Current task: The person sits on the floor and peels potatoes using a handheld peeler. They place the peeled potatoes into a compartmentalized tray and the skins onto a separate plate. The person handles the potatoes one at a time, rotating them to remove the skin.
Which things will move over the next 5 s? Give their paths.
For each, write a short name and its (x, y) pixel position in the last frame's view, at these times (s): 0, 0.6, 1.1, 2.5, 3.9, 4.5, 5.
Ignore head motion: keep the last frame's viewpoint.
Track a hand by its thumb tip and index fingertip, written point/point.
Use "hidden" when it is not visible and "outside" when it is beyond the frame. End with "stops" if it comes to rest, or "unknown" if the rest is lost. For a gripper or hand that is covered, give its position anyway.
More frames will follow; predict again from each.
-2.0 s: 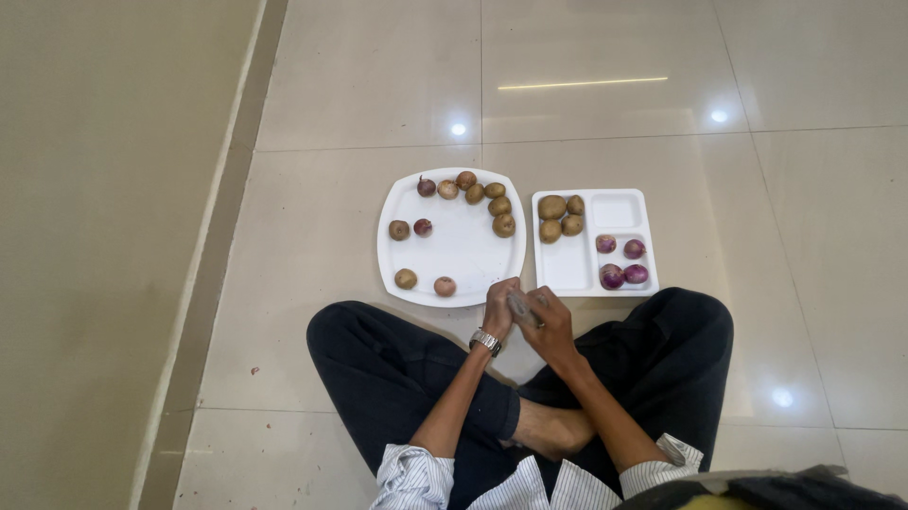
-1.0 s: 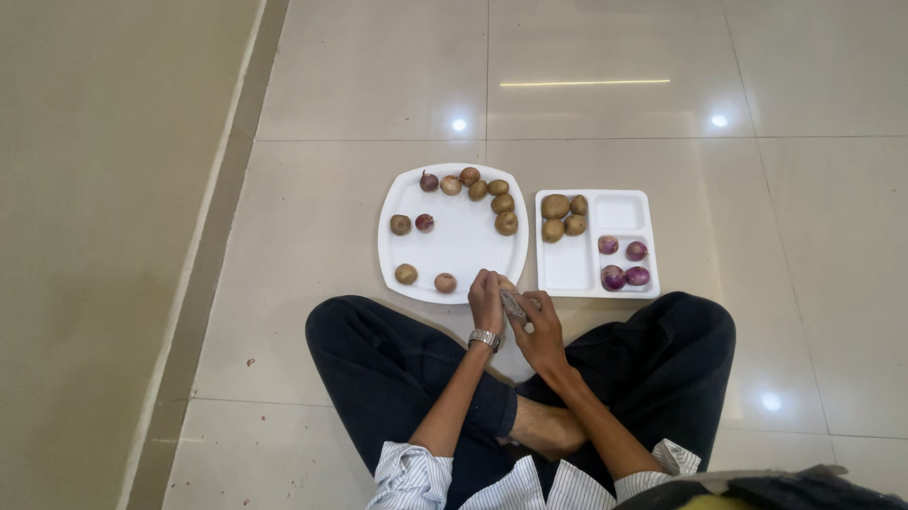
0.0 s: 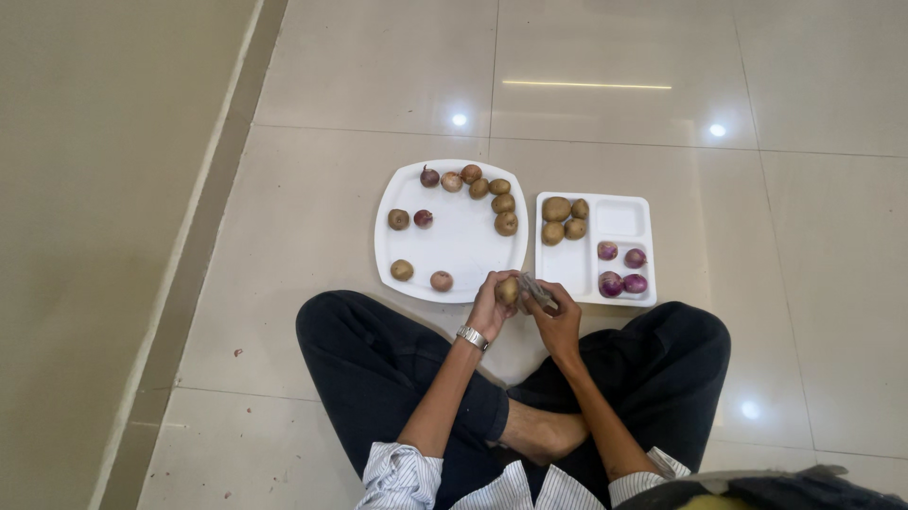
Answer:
grey-brown cloth: (538, 292) (532, 288) (522, 292) (524, 292) (555, 288) (531, 299) (513, 307)
left hand: (502, 273)/(516, 277) (506, 274)/(517, 288) (506, 276)/(513, 295) (504, 276)/(513, 295) (510, 273)/(515, 288) (509, 277)/(511, 289) (498, 278)/(500, 297)
right hand: (526, 296)/(531, 282) (530, 297)/(533, 275) (515, 300)/(522, 276) (517, 298)/(517, 282) (538, 289)/(545, 290) (538, 284)/(531, 284) (507, 315)/(511, 286)

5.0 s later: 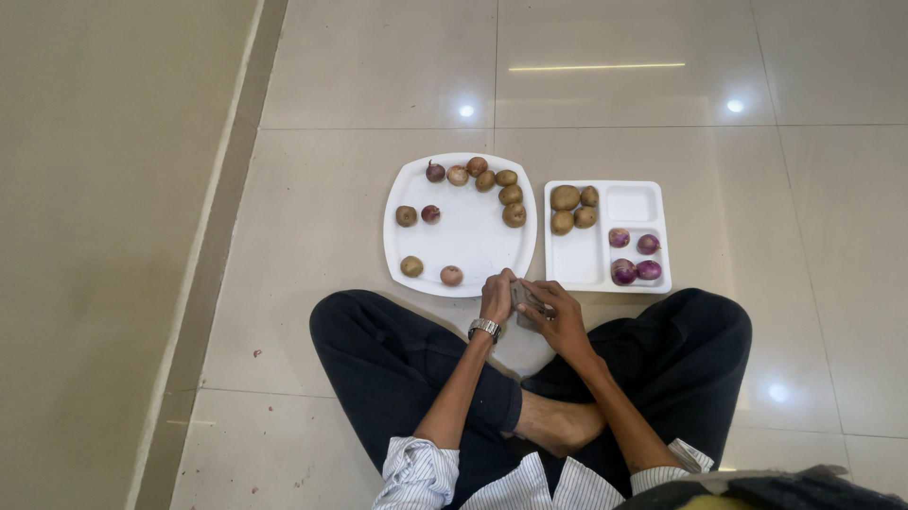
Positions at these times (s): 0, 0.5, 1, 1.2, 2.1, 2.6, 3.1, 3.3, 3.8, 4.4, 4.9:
brown potato: (521, 295) (519, 298) (516, 297) (519, 294) hidden hidden (708, 453) (694, 400) (616, 341) (533, 300) (537, 295)
grey-brown cloth: (524, 300) (538, 304) (536, 304) (538, 302) (555, 279) (554, 300) hidden hidden hidden (558, 311) (562, 290)
left hand: (507, 272)/(510, 291) (512, 275)/(518, 294) (513, 274)/(516, 288) (510, 273)/(517, 285) (537, 272)/(536, 281) (541, 278)/(529, 284) (719, 458)/(699, 413) (711, 404)/(689, 371) (617, 331)/(612, 323) (525, 284)/(531, 292) (530, 280)/(534, 286)
right hand: (518, 309)/(521, 280) (531, 294)/(529, 287) (529, 299)/(528, 287) (531, 292)/(532, 282) (548, 281)/(551, 261) (549, 293)/(547, 280) (567, 361)/(557, 342) (567, 371)/(557, 356) (530, 335)/(523, 329) (570, 294)/(554, 296) (560, 281)/(559, 279)

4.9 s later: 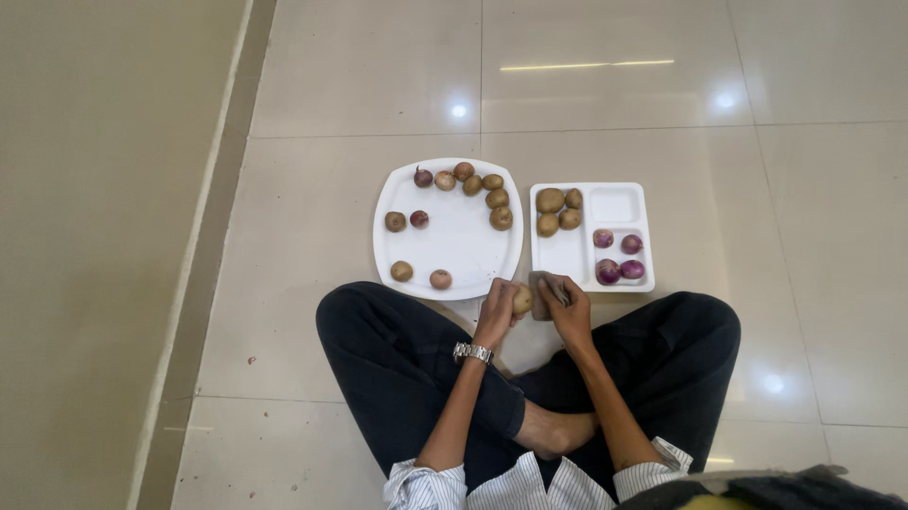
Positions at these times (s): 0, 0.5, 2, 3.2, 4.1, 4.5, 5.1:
brown potato: (521, 299) (503, 299) (522, 307) (511, 306) (490, 299) (487, 298) (497, 295)
grey-brown cloth: (545, 293) (534, 293) (537, 313) (537, 310) (519, 319) (515, 321) (530, 312)
left hand: (513, 284)/(517, 290) (523, 295)/(518, 280) (524, 287)/(516, 306) (505, 282)/(516, 297) (490, 279)/(488, 288) (485, 280)/(477, 289) (487, 277)/(509, 283)
right hand: (542, 284)/(541, 282) (531, 294)/(528, 275) (534, 304)/(533, 294) (526, 306)/(533, 302) (512, 318)/(514, 300) (505, 325)/(508, 303) (523, 307)/(530, 300)

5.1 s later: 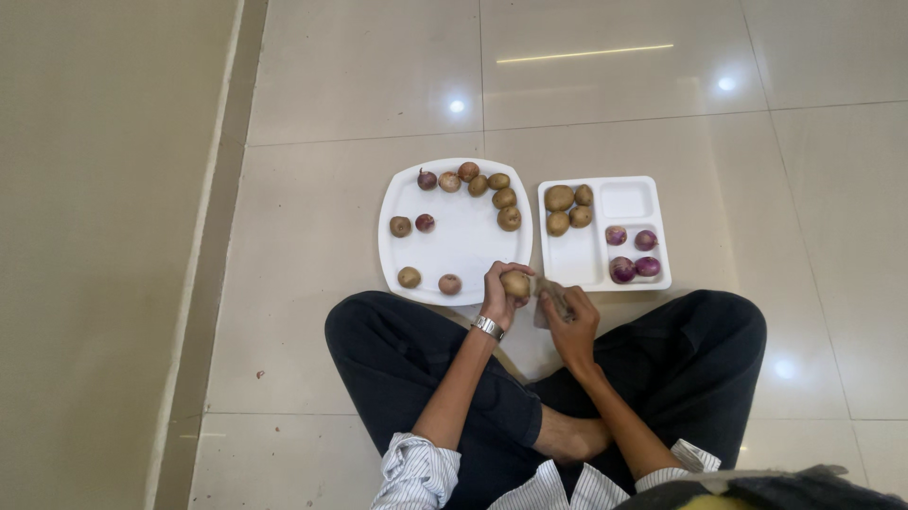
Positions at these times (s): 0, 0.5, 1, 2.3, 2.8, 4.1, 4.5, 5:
brown potato: (516, 285) (541, 277) (544, 284) (541, 286) (548, 286) (544, 278) (546, 286) (542, 288)
grey-brown cloth: (550, 300) (567, 285) (566, 287) (550, 304) (550, 304) (560, 283) stops
left hand: (506, 267)/(528, 272) (535, 264)/(541, 267) (557, 283)/(543, 279) (547, 275)/(534, 282) (556, 288)/(547, 270) (552, 281)/(529, 279) (554, 282)/(543, 278) (552, 281)/(540, 273)
right hand: (543, 295)/(550, 288) (575, 276)/(565, 274) (594, 273)/(566, 274) (563, 284)/(548, 280) (567, 283)/(550, 277) (561, 283)/(558, 266) (563, 282)/(550, 271) (556, 287)/(551, 280)

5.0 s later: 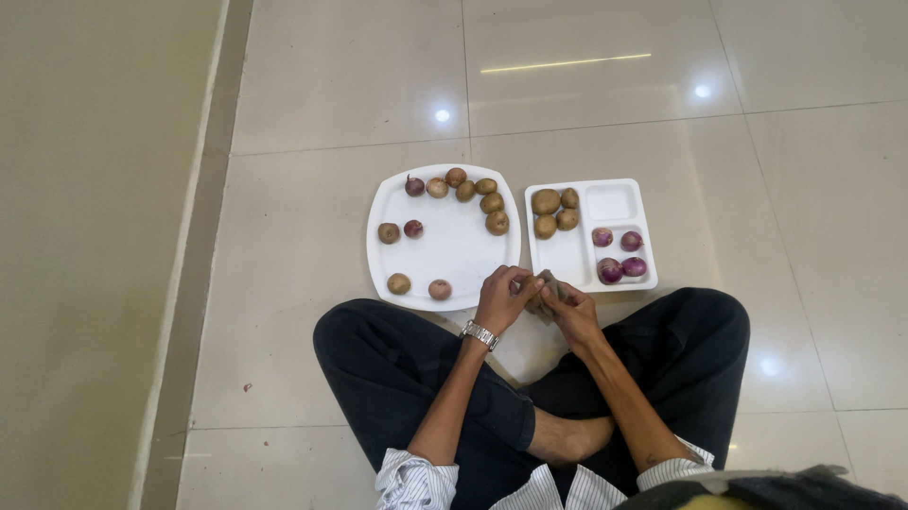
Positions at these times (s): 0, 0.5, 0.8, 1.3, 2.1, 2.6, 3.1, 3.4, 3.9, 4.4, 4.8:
grey-brown cloth: (548, 292) (539, 300) (540, 296) (549, 282) (538, 297) (540, 303) (544, 296) (542, 298) (534, 315) (527, 316) (530, 308)
left hand: (542, 284)/(530, 277) (538, 279)/(522, 285) (542, 281)/(533, 275) (548, 306)/(540, 276) (527, 270)/(518, 286) (518, 278)/(520, 290) (521, 281)/(525, 286) (522, 279)/(533, 288) (521, 276)/(531, 296) (516, 272)/(532, 283) (516, 266)/(531, 290)
right hand: (546, 290)/(541, 284) (552, 279)/(525, 283) (550, 283)/(530, 286) (554, 281)/(535, 281) (535, 294)/(534, 277) (530, 303)/(531, 285) (534, 296)/(536, 274) (533, 298)/(535, 275) (528, 313)/(531, 286) (519, 315)/(521, 289) (531, 315)/(528, 290)

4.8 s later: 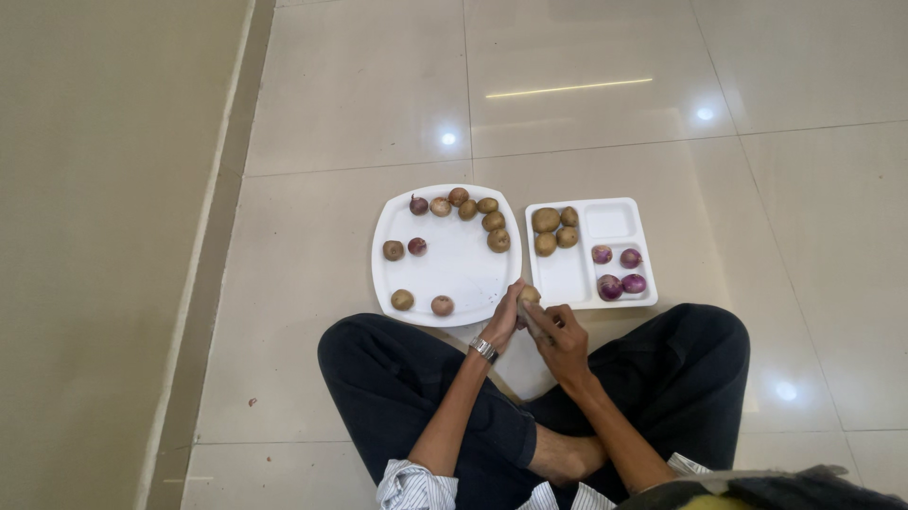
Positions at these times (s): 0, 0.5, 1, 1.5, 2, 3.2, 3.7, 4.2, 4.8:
grey-brown cloth: (532, 320) (544, 316) (543, 309) (546, 305) (547, 305) (534, 320) (543, 313) (538, 320) (548, 300)
left hand: (518, 279)/(533, 303) (524, 280)/(533, 306) (522, 281)/(531, 302) (519, 278)/(530, 298) (516, 277)/(529, 303) (509, 276)/(520, 292) stops
right hand: (533, 327)/(530, 302) (534, 317)/(543, 297) (535, 318)/(541, 298) (540, 320)/(542, 297) (537, 314)/(542, 292) (529, 325)/(535, 304) (533, 317)/(541, 300) (531, 321)/(537, 305) (555, 299)/(555, 281)

